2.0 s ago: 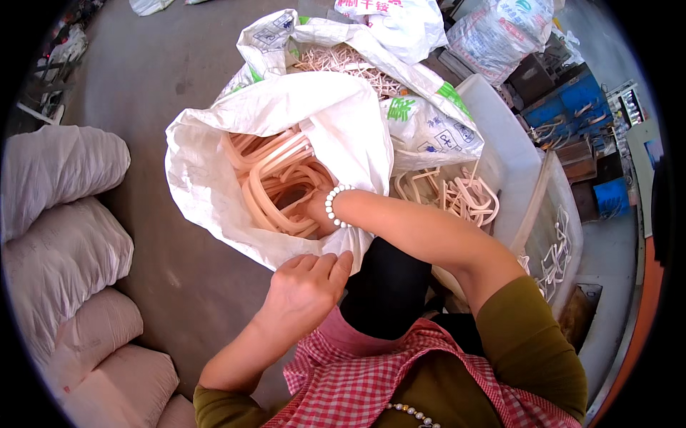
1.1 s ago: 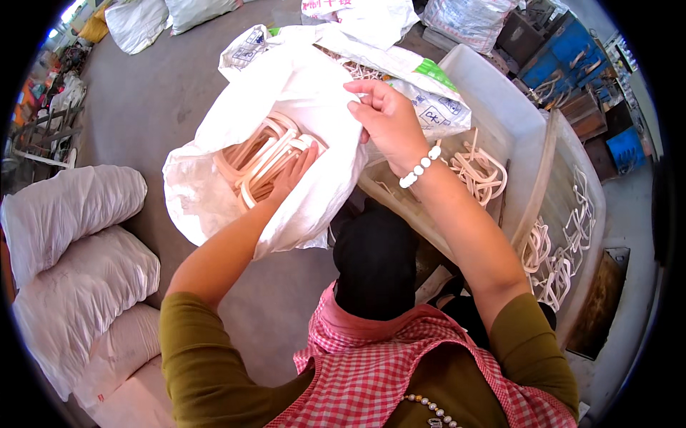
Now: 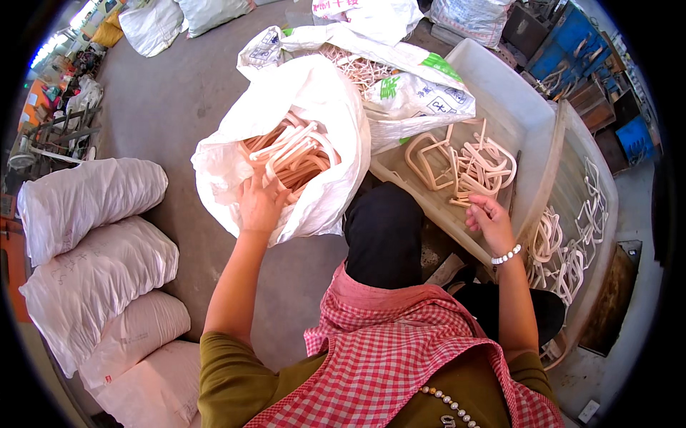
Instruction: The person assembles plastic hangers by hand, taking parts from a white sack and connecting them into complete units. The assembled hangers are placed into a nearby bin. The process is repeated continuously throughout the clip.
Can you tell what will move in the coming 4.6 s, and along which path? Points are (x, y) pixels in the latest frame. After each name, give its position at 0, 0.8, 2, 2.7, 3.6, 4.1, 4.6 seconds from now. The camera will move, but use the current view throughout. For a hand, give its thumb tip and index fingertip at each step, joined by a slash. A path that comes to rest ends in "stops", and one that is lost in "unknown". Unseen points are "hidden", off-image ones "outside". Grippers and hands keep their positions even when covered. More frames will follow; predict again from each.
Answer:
white woven sack of pink handles: (284, 152) (286, 151) (285, 152) (278, 150) (280, 130) (284, 149) (283, 157)
left hand: (285, 193)/(273, 179) (279, 182)/(281, 176) (267, 162)/(268, 159) (181, 174)/(172, 168) (215, 65)/(210, 69) (257, 218)/(253, 219) (272, 197)/(262, 181)
right hand: (473, 207)/(469, 199) (463, 232)/(459, 228) (450, 237)/(447, 232) (468, 231)/(465, 226) (344, 184)/(343, 186) (342, 219)/(343, 202) (403, 224)/(402, 203)

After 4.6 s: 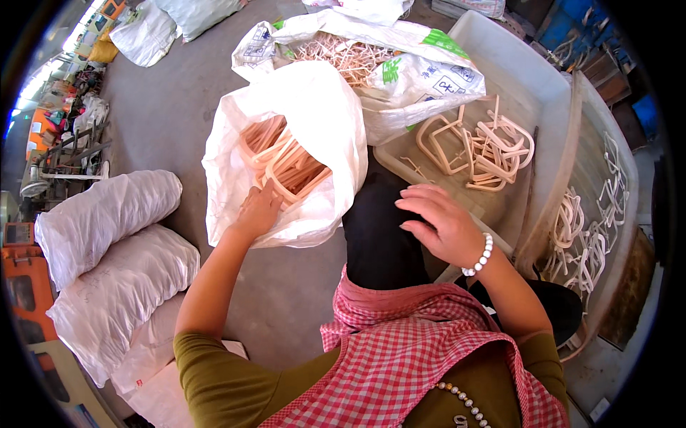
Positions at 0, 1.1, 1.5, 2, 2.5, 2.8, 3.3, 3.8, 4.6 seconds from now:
white woven sack of pink handles: (287, 155) (361, 180) stops
yellow and black cloth: hidden (555, 313) (555, 313) (555, 313) (549, 293) (586, 314) (592, 278) (592, 270) (588, 272)
pink U-shaped plastic handle: hidden (476, 175) (629, 270) (576, 295) (579, 276) (573, 274) (566, 265) (562, 252) (559, 247)
left hand: (278, 198)/(268, 182) (394, 69)/(451, 30) unknown
right hand: (408, 225)/(405, 204) (431, 308)/(495, 223) (560, 303)/(563, 298) (543, 295)/(548, 287) (548, 290)/(546, 289) (572, 292)/(576, 293) (589, 267)/(587, 262) (589, 255)/(587, 253) (581, 253)/(582, 249)

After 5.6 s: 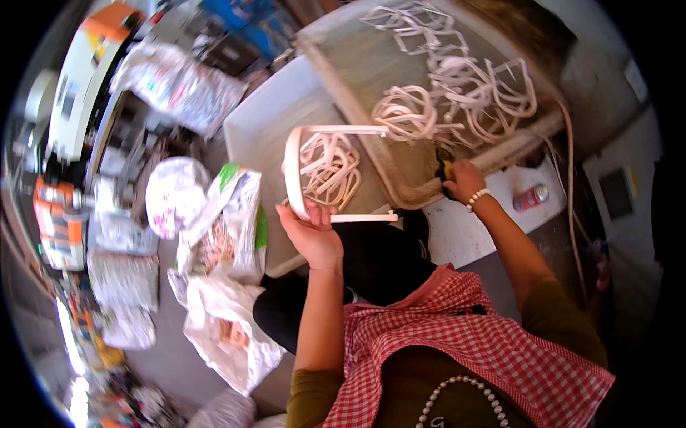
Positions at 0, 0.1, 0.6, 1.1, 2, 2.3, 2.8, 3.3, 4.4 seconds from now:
white woven sack of pink handles: (230, 332) (230, 332) (230, 332) (238, 336) (241, 332) (213, 333) (224, 330) stops
pink U-shaped plastic handle: (305, 173) (273, 193) (232, 313) (242, 337) hidden hidden hidden hidden hidden
left hand: (277, 208)/(308, 206) (249, 229)/(282, 215) (225, 330)/(224, 316) (247, 381)/(248, 382) (217, 376)/(222, 371) (185, 381)/(183, 380) (201, 381)/(192, 387) (161, 303)/(153, 304) (284, 249)/(274, 239)
right hand: (447, 181)/(454, 172) (434, 164)/(442, 153) (265, 287)/(255, 284) (252, 322)/(253, 323) (234, 290)/(232, 277) (176, 280)/(177, 275) (215, 310)/(196, 293) (234, 338)/(229, 336) (282, 223)/(285, 224)

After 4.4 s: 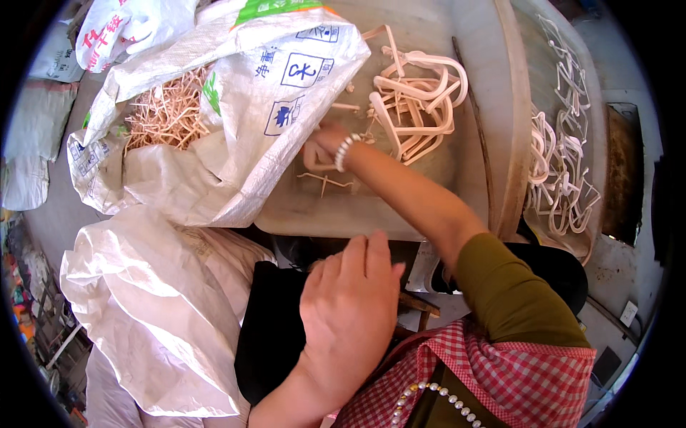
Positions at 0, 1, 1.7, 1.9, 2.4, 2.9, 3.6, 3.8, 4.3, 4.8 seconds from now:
bunch of pink plastic handles: hidden (407, 276) (378, 227) (379, 225) (412, 265) (421, 325) (345, 273) (346, 278) (371, 293) (398, 341)
pink plastic handle with sprue: hidden hidden (465, 241) (488, 236) (470, 243) hidden hidden hidden hidden hidden
pink U-shaped plastic handle: hidden hidden hidden hidden hidden hidden (570, 89) (608, 108) (397, 315) hidden
left hand: (392, 272)/(378, 237) (412, 219)/(413, 234) (398, 219)/(378, 211) (390, 184)/(379, 188) (389, 207)/(419, 195) (424, 345)/(420, 326) (324, 219)/(339, 227) (316, 220)/(335, 232) (352, 240)/(379, 250) (423, 398)/(431, 340)
right hand: (301, 130)/(300, 131) (473, 180)/(474, 159) (464, 155)/(458, 171) (533, 124)/(512, 136) (535, 136)/(515, 145) (456, 167)/(439, 149) (625, 113)/(618, 126) (643, 141)/(634, 142) (431, 335)/(426, 315) (392, 126)/(373, 105)

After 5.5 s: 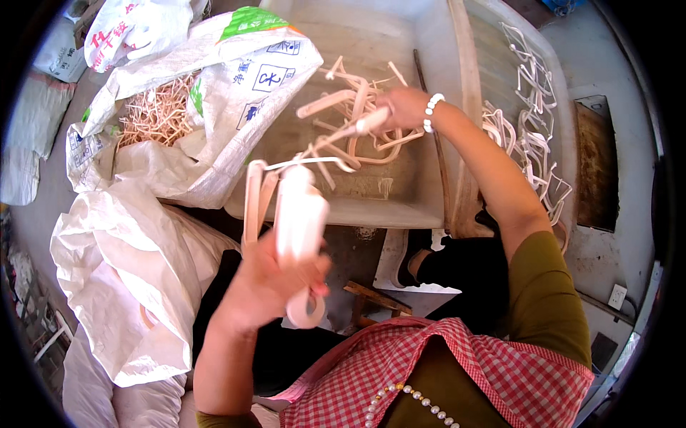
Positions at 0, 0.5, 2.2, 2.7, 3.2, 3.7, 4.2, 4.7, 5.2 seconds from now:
bunch of pink plastic handles: (292, 230) (260, 231) (344, 311) (330, 317) (350, 287) (327, 230) (366, 257) (326, 240) (330, 249)
thin branched plastic sprue: hidden hidden (438, 201) (408, 88) (397, 74) (413, 92) (422, 135) (350, 87) hidden
left hand: (323, 260)/(317, 244) (250, 192)/(258, 196) (325, 384)/(360, 336) (312, 392)/(351, 342) (353, 366)/(373, 321) (350, 308)/(359, 283) (385, 342)/(404, 307) (364, 326)/(376, 297) (392, 264)/(383, 254)
right hand: (377, 131)/(386, 117) (386, 143)/(393, 138) (449, 186)/(384, 118) (394, 140)/(372, 121) (404, 120)/(385, 138) (416, 110)/(410, 143) (404, 171)/(381, 137) (353, 122)/(344, 147) (173, 29)/outside

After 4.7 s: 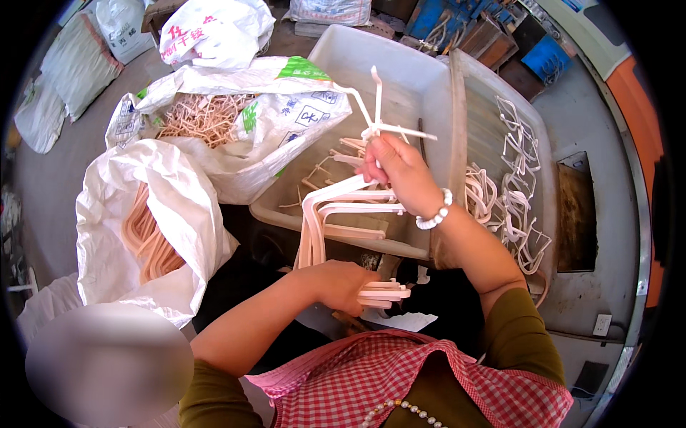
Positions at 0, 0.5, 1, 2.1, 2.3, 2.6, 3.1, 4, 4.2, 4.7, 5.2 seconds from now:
bunch of pink plastic handles: (338, 235) (341, 240) (316, 223) (331, 215) (330, 215) (295, 184) (271, 162) (335, 200) (352, 204) (344, 210) (341, 214)
pink U-shaped plastic handle: hidden hidden (359, 169) (414, 199) (380, 201) hidden hidden hidden hidden hidden hidden
left hand: (359, 313)/(370, 292) (388, 255)/(381, 251) (360, 217)/(350, 220) (346, 193)/(356, 190) (331, 191)/(355, 180) (265, 168)/(296, 152) (245, 142)/(257, 128) (338, 202)/(370, 176) (361, 220)/(387, 199) (392, 257)/(395, 243) (386, 272)/(394, 246)
right hand: (377, 139)/(367, 157) (290, 55)/(298, 33) (373, 178)/(375, 176) (468, 158)/(450, 156) (422, 182)/(409, 181) (364, 177)/(358, 179) (318, 213)/(316, 201) (393, 184)/(379, 185) (383, 194)/(371, 200) (356, 174)/(361, 145) (391, 128)/(382, 130)

